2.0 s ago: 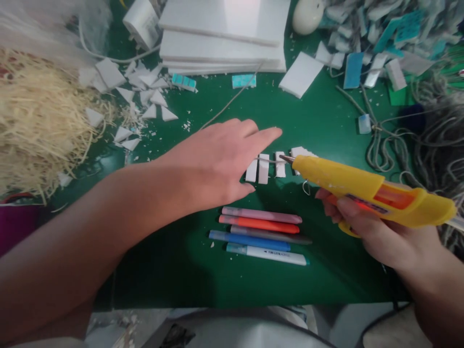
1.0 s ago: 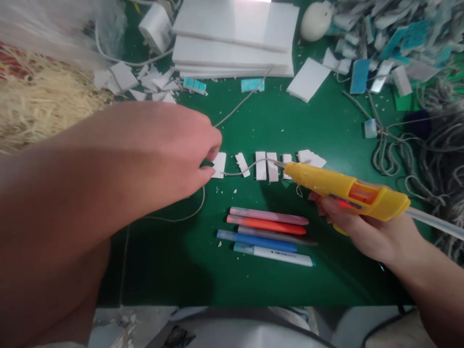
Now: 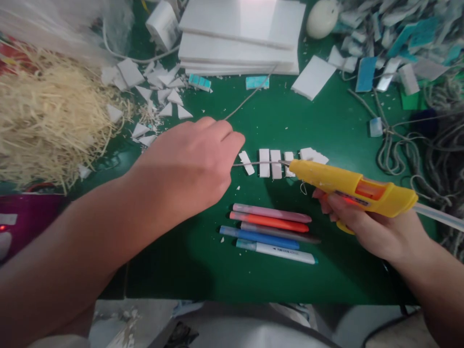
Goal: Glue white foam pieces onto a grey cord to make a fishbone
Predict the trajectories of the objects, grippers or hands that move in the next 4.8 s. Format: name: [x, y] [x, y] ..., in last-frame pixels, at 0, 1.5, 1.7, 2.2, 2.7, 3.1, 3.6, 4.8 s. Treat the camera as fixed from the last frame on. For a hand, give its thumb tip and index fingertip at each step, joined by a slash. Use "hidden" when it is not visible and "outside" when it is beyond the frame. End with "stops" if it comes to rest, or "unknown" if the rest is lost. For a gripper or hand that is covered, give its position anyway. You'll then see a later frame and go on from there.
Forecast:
notched white foam tail piece: hidden [229, 165] [227, 167] [221, 161] [224, 162] [223, 162] [220, 164] hidden
left hand: [220, 158]/[225, 158] [221, 163]/[216, 159] [216, 173]/[214, 159] [212, 160]/[208, 154] [212, 155]/[211, 161] [209, 169]/[209, 160] [208, 168]/[206, 162] [240, 169]/[241, 157]

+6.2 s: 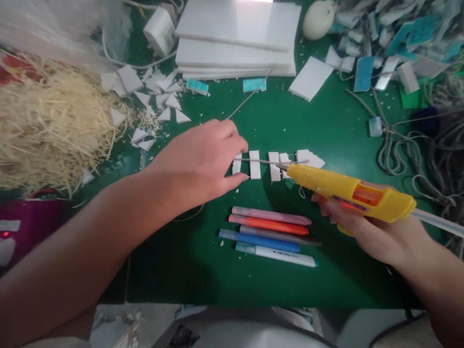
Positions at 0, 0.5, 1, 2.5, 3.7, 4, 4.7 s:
yellow hot glue gun: [351, 193] [352, 194] [356, 192] [342, 195] [341, 194] [347, 196] [342, 194]
short grey cord: [262, 161] [262, 161] [262, 161] [262, 161] [271, 161] stops
left hand: [235, 169]/[238, 155] [250, 173]/[248, 156] [267, 172]/[265, 156] [259, 171]/[260, 162] [259, 154]/[255, 165] [260, 155]/[254, 169] [261, 159]/[252, 168]
right hand: [304, 202]/[323, 208] [305, 199]/[322, 205] [310, 192]/[320, 199] [306, 198]/[323, 216] [306, 196]/[326, 213] [308, 199]/[327, 218] [308, 198]/[325, 218]

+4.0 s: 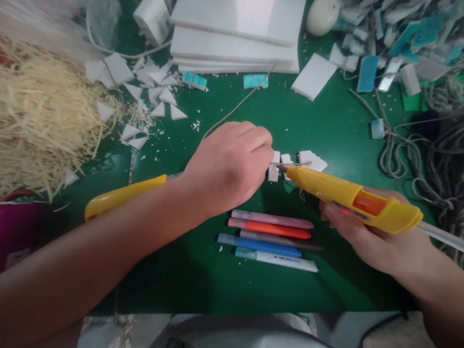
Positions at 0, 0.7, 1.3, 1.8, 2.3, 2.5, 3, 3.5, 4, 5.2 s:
yellow hot glue gun: [353, 201] [349, 199] [355, 199] [361, 200] [371, 204] [386, 190] [340, 198] [335, 197] [333, 198] [322, 200]
short grey cord: [276, 163] [277, 165] [270, 165] [264, 165] stops
bunch of colored markers: [270, 240] [270, 240] [270, 240] [270, 240] [270, 240] [270, 240] [233, 224] [248, 245] stops
left hand: [263, 156]/[254, 171] [263, 160]/[253, 169] [268, 170]/[284, 146] [256, 173]/[270, 136] [248, 169]/[250, 153] [262, 190]/[236, 189] [294, 242]/[289, 235] [197, 168]/[195, 167] [227, 164]/[227, 159] [235, 157]/[235, 165]
right hand: [312, 203]/[332, 223] [312, 203]/[331, 223] [312, 201]/[328, 219] [319, 201]/[326, 221] [320, 208]/[316, 217] [330, 193]/[319, 210] [296, 198]/[305, 214] [290, 204]/[313, 221] [292, 204]/[299, 215] [292, 202]/[309, 224]

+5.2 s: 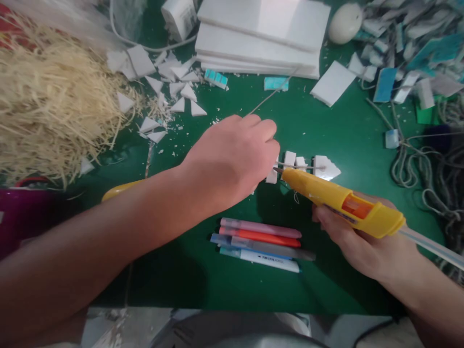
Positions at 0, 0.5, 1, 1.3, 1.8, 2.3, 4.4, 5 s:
yellow hot glue gun: [342, 204] [343, 205] [345, 205] [349, 205] [341, 202] [341, 202] [335, 216] [336, 220]
short grey cord: [281, 163] [283, 166] [283, 165] [284, 165] [285, 166] [297, 165] stops
left hand: [253, 157]/[251, 165] [255, 158]/[252, 167] [250, 158]/[250, 169] [255, 157]/[255, 169] [253, 160]/[254, 167] [264, 172]/[286, 151] unknown
right hand: [310, 204]/[327, 227] [307, 205]/[320, 227] [309, 206]/[320, 226] [308, 205]/[317, 223] [304, 203]/[313, 218] [306, 202]/[315, 218] [314, 216]/[321, 229] [316, 218]/[307, 222]

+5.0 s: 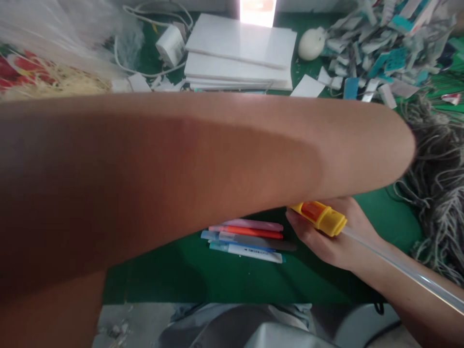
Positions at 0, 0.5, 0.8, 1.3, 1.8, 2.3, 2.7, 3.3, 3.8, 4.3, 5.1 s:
yellow hot glue gun: [308, 211] [303, 205] [308, 204] [307, 204] [308, 205] [309, 205] [315, 203] stops
notched white foam tail piece: hidden [216, 174] [216, 174] [224, 169] [228, 168] [231, 167] [233, 166] [240, 162] [240, 169] stops
right hand: [290, 210]/[285, 215] [287, 212]/[298, 222] [287, 211]/[303, 222] [288, 210]/[307, 221] [293, 208]/[310, 224] [290, 208]/[306, 222] [297, 209]/[312, 221] [295, 206]/[309, 218] [293, 206]/[304, 218] [296, 206]/[309, 219] [295, 207]/[309, 220]

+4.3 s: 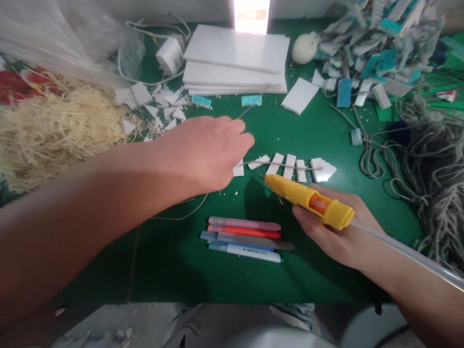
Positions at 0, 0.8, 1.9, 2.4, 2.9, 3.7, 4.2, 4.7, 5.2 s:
left hand: [227, 163]/[238, 158] [246, 161]/[263, 157] [233, 176]/[245, 155] [230, 180]/[231, 162] [233, 161]/[233, 159] [232, 176]/[244, 159] [251, 172]/[269, 152] [248, 169]/[254, 161] [253, 151]/[260, 154]

